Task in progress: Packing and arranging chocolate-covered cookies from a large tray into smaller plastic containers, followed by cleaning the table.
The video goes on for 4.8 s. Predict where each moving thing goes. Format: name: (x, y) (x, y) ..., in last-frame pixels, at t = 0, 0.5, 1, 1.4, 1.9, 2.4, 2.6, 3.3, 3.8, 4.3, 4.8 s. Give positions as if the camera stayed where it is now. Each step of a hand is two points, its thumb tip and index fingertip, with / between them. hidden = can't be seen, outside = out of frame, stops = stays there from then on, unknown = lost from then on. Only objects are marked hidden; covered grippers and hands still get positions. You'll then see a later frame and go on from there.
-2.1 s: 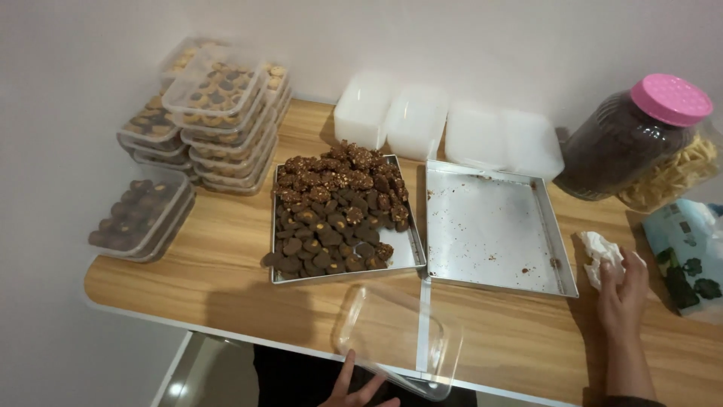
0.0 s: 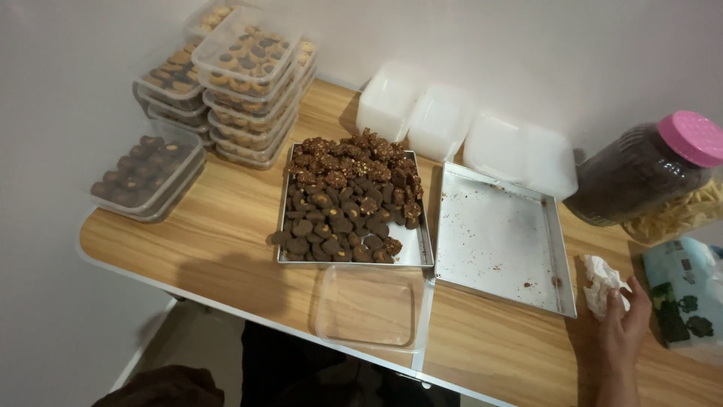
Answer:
right hand: (618, 292)/(632, 278) (618, 294)/(633, 280) (616, 277)/(626, 282) (641, 220)/(639, 224) (496, 205)/(509, 203) (477, 213)/(475, 205) (483, 215)/(475, 193) (506, 233)/(501, 210) (596, 286)/(593, 263) (609, 277)/(616, 283) (620, 278)/(628, 272)

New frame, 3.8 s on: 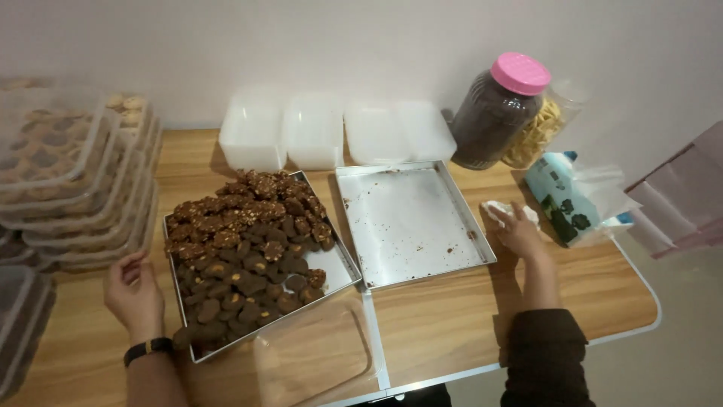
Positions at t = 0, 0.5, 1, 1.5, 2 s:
right hand: (498, 225)/(489, 207) (504, 214)/(511, 217) (511, 211)/(515, 204) (505, 220)/(513, 205) (505, 230)/(506, 224)

